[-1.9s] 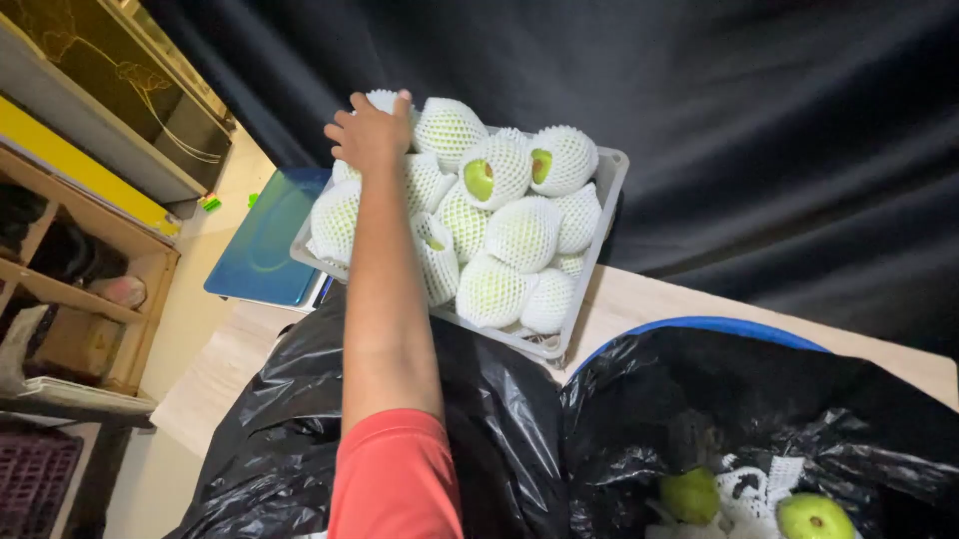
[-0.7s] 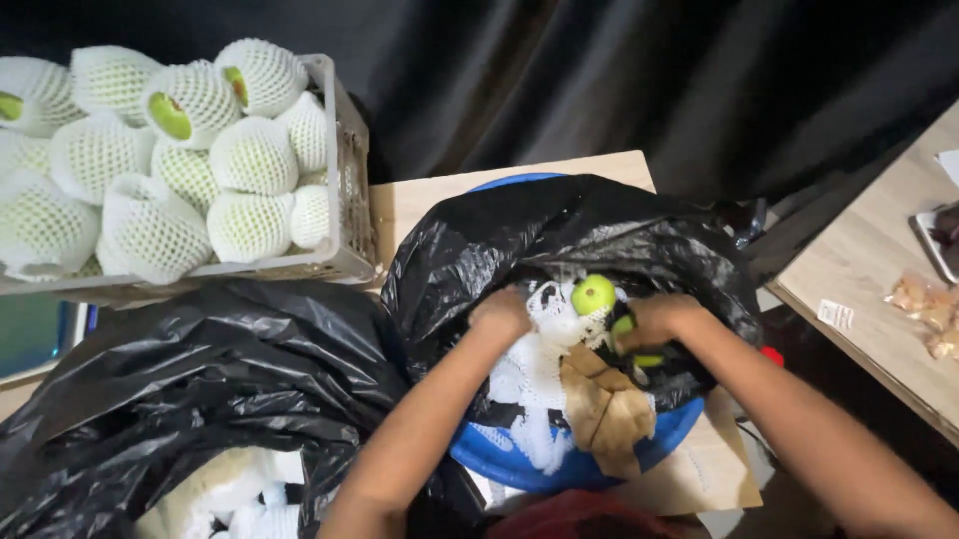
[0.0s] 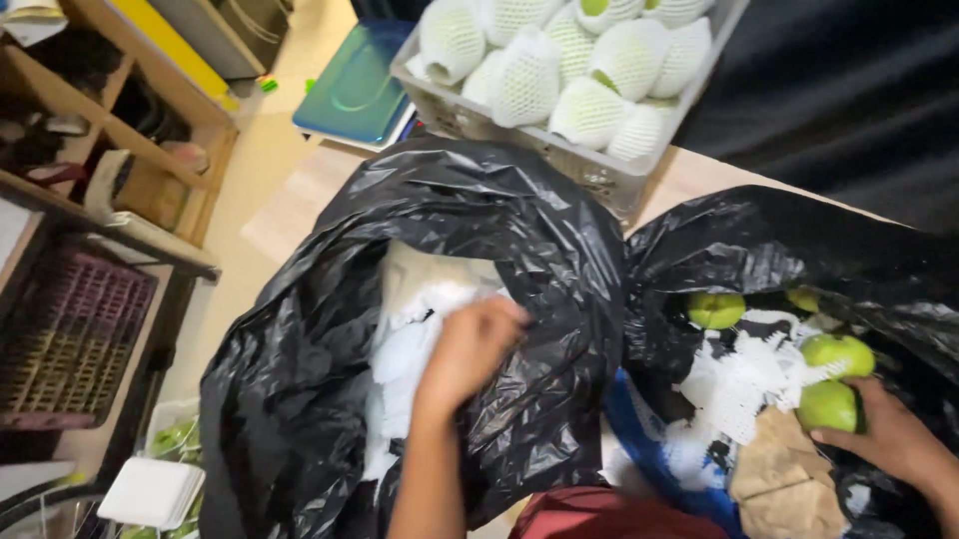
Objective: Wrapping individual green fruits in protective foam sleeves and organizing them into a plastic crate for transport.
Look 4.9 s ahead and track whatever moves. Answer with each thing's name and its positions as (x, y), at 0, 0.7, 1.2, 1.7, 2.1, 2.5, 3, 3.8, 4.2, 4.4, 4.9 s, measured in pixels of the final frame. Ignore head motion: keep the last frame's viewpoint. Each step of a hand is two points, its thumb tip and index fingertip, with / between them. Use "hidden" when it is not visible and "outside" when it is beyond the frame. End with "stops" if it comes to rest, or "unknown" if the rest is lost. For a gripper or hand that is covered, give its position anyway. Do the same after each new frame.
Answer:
large green fruit: (827, 407) (843, 420) (843, 420) (844, 425) (879, 441) (848, 458) (897, 498) (842, 440) (824, 455) (815, 436) (849, 471)
white foam net sleeve: hidden (411, 277) (727, 457) (739, 406) (739, 406) (739, 406) (739, 406) (739, 406) (739, 406) (739, 406) (734, 426)
brown wiping cloth: (785, 479) (785, 479) (773, 471) (929, 537) outside (901, 434) outside (922, 455) (779, 504) (805, 500) (806, 475)
left hand: (502, 327)/(514, 332) (385, 275)/(387, 273) (661, 380)/(678, 376) (817, 420)/(870, 420) (850, 483)/(907, 413) (828, 497)/(877, 424) (895, 530)/(929, 442) (830, 455)/(807, 409) (799, 438)/(813, 416) (809, 435)/(783, 406) (730, 399)/(728, 362)
right hand: (812, 433)/(843, 382) (783, 450)/(819, 427) (797, 472)/(798, 463) outside (957, 518)/outside (883, 416)/(872, 411) (955, 474)/(884, 440) (881, 469)/(880, 444) (859, 437)/(805, 421) (863, 457)/(836, 471) (895, 486)/(851, 438)

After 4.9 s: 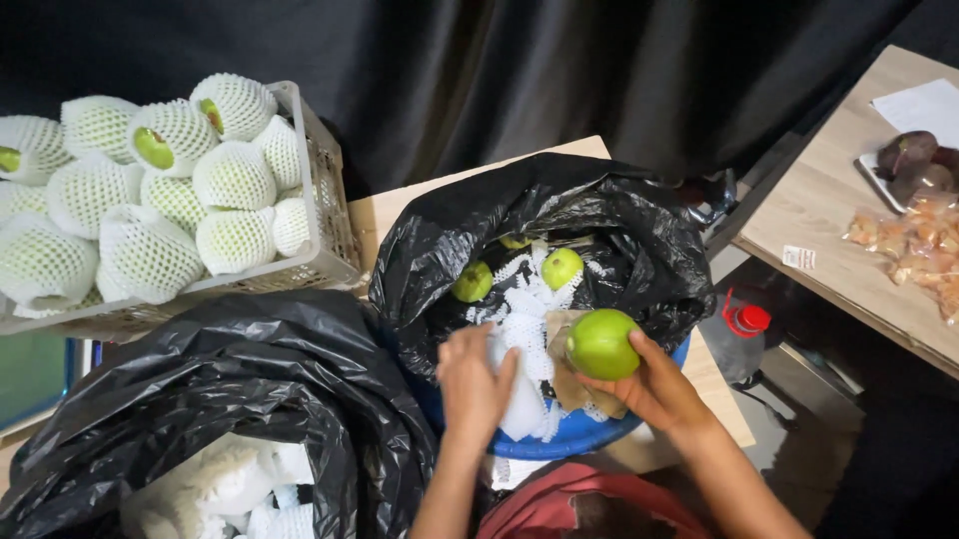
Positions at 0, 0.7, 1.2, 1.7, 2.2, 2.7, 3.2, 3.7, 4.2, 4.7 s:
large green fruit: (604, 344) (641, 356) (628, 355) (621, 361) (570, 324) (585, 373) (589, 325) (599, 307) (599, 328) (592, 356)
white foam net sleeve: (517, 386) (589, 451) (530, 413) (507, 408) (605, 466) (520, 350) (550, 274) (584, 292) (607, 317) (589, 346)
left hand: (518, 359)/(499, 333) (540, 394)/(534, 390) (527, 342)/(525, 340) (501, 343)/(497, 349) (616, 390)/(621, 387) (539, 317)/(541, 305) (568, 345)/(547, 308) (618, 364)/(620, 348) (561, 376)/(574, 375) (542, 301)/(543, 311)
right hand: (631, 329)/(597, 318) (677, 314)/(591, 349) (664, 320)/(583, 334) (654, 324)/(573, 338) (632, 312)/(562, 307) (629, 378)/(566, 305) (628, 347)/(598, 288) (646, 312)/(606, 289) (658, 312)/(597, 297) (642, 327)/(578, 317)

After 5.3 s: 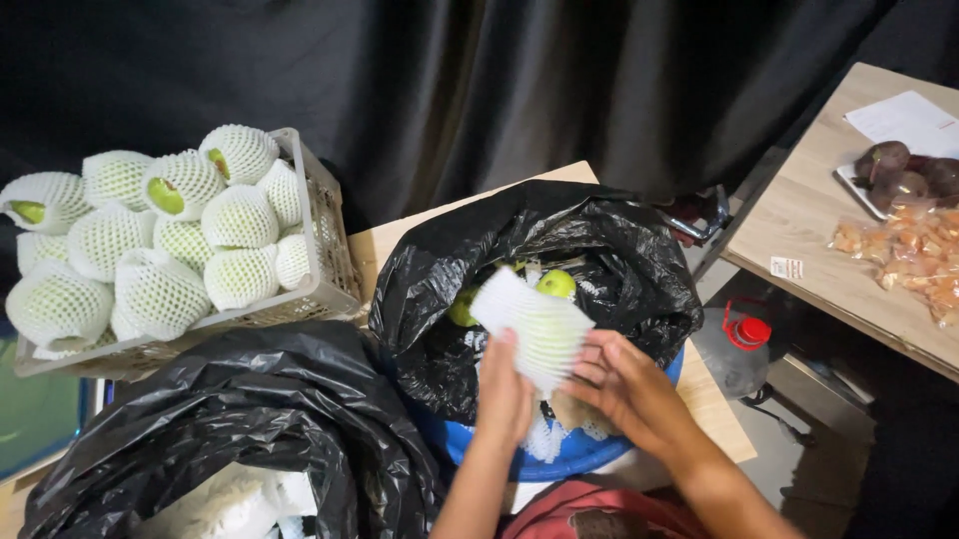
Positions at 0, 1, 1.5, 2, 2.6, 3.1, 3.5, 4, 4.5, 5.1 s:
large green fruit: (548, 338) (562, 348) (574, 334) (580, 331) (586, 332) stops
white foam net sleeve: (533, 326) (557, 331) (569, 318) (573, 317) (584, 320) (579, 330) stops
left hand: (510, 335)/(523, 309) (575, 355)/(560, 313) (595, 354)/(594, 343) (557, 363)/(541, 339) (573, 376)/(542, 375) (554, 379)/(540, 408) (579, 379)/(549, 407) (570, 387)/(563, 404) (579, 368)/(546, 322) (566, 364)/(571, 342)
right hand: (606, 345)/(576, 339) (558, 383)/(575, 305) (569, 370)/(585, 300) (572, 366)/(599, 303) (578, 359)/(617, 296) (579, 362)/(607, 325) (590, 361)/(608, 309) (586, 363)/(609, 329) (591, 359)/(562, 342) (587, 356)/(587, 331)

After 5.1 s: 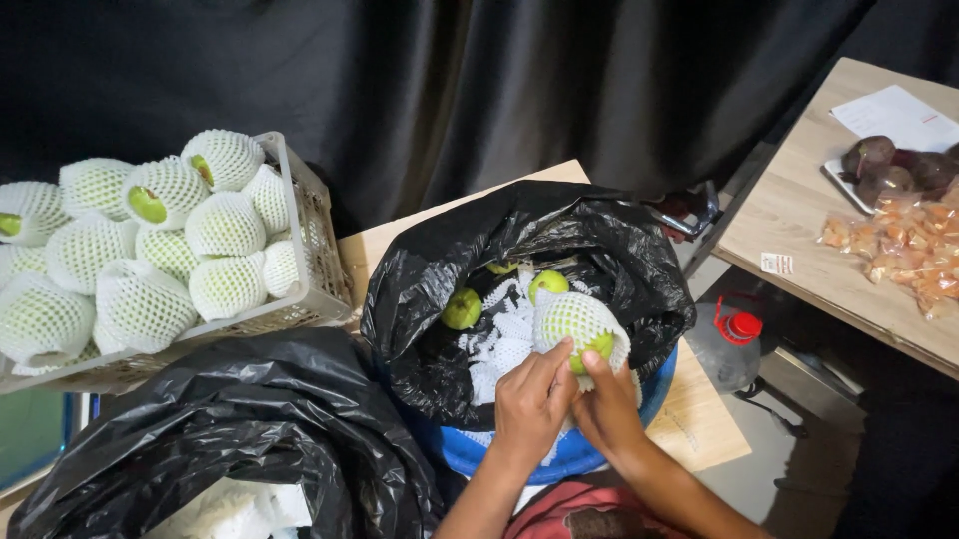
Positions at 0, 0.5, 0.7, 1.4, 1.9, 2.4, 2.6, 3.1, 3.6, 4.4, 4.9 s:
large green fruit: (581, 338) (515, 311) (490, 323) (480, 345) (478, 335) (471, 329) (477, 324) (496, 326) (495, 324) (495, 333) (507, 337)
white foam net sleeve: (578, 328) (523, 307) (498, 318) (484, 341) (479, 326) (476, 322) (485, 318) (504, 324) (503, 322) (503, 330) (513, 336)
brown wiping cloth: (577, 399) (577, 399) (577, 399) (517, 427) (507, 441) stops
black-handled scissors: hidden hidden hidden (605, 377) (597, 364) (591, 380) (591, 405) (584, 397) (581, 393) (580, 412) (583, 390)
left hand: (564, 364)/(568, 341) (525, 330)/(469, 286) (433, 319)/(470, 295) (441, 343)/(459, 310) (431, 333)/(466, 315) (448, 328)/(456, 310) (473, 323)/(448, 298) (508, 331)/(474, 294) (506, 329)/(476, 291) (505, 339)/(475, 297) (522, 349)/(491, 302)
right hand: (584, 354)/(584, 329) (637, 319)/(591, 272) (587, 330)/(576, 310) (540, 410)/(521, 396) (597, 385)/(601, 367) (606, 419)/(596, 408) (620, 470)/(583, 426) (598, 457)/(570, 413) (590, 432)/(584, 435) (581, 450)/(567, 416) (574, 417)/(581, 422)

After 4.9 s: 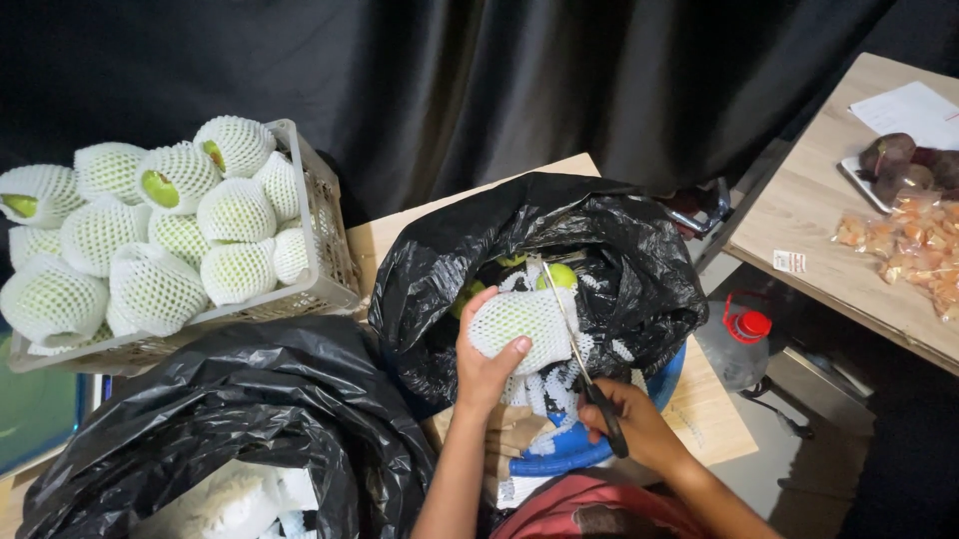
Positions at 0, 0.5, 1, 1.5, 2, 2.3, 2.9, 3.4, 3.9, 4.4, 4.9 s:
large green fruit: (514, 329) (495, 322) (500, 327) (506, 330) (506, 333) (498, 332) (300, 236) (147, 209) (150, 216) (136, 212) (152, 216)
white foam net sleeve: (520, 328) (501, 319) (504, 326) (511, 328) (511, 331) (502, 332) (300, 232) (150, 207) (153, 215) (138, 212) (150, 216)
black-handled scissors: (589, 383) (589, 399) (578, 409) (581, 394) (579, 381) (588, 372) (572, 348) (574, 358) (566, 362) (559, 350) (559, 350)
left hand: (529, 341)/(499, 294) (496, 330)/(469, 287) (504, 336)/(475, 289) (515, 342)/(486, 291) (511, 344)/(487, 295) (492, 339)/(481, 296) (290, 257)/(265, 243) (157, 211)/(89, 187) (147, 212)/(81, 199) (147, 192)/(54, 162) (494, 407)/(491, 363)
right hand: (580, 410)/(587, 416) (576, 435)/(572, 419) (564, 435)/(565, 418) (561, 419)/(574, 418) (562, 411)/(578, 418) (573, 390)/(591, 415) (594, 378)/(613, 377) (603, 381)/(614, 378) (604, 377)/(611, 368) (551, 417)/(556, 407) (533, 388)/(538, 386)

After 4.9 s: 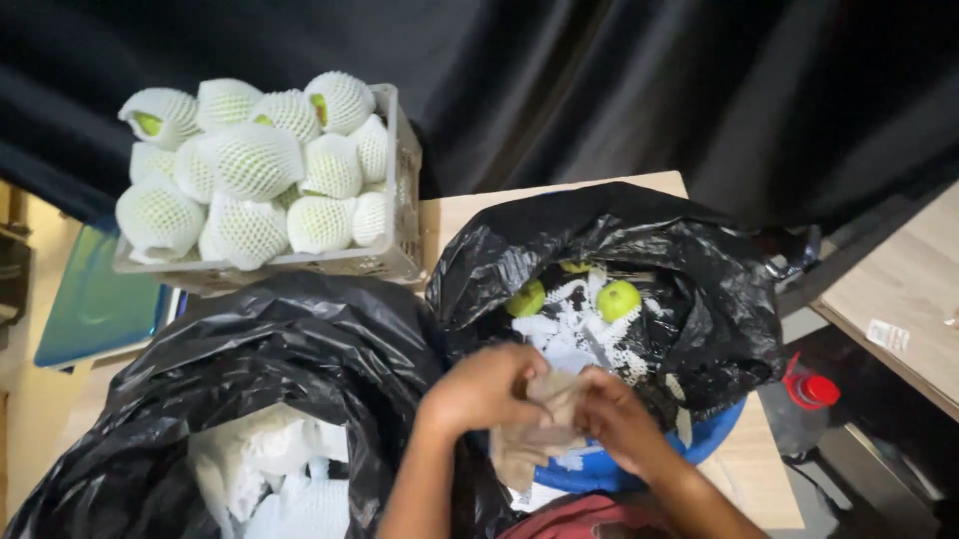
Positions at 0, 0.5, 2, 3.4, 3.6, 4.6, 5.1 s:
brown wiping cloth: (539, 422) (635, 402) (622, 316) (642, 346) (592, 359) (612, 427) (636, 373)
green fruit: (524, 298) (524, 298) (622, 369) (585, 339) (588, 336) (601, 381) (517, 340)
left hand: (539, 414)/(544, 370) (633, 386)/(640, 385) (648, 407)/(622, 331) (596, 357)/(576, 321) (597, 356)/(578, 333) (603, 411)/(582, 347) (528, 359)/(490, 324)
right hand: (576, 402)/(582, 402) (640, 395)/(636, 396) (635, 305)/(595, 309) (682, 324)/(643, 304) (601, 359)/(608, 317) (620, 344)/(606, 346) (618, 349)/(646, 295)

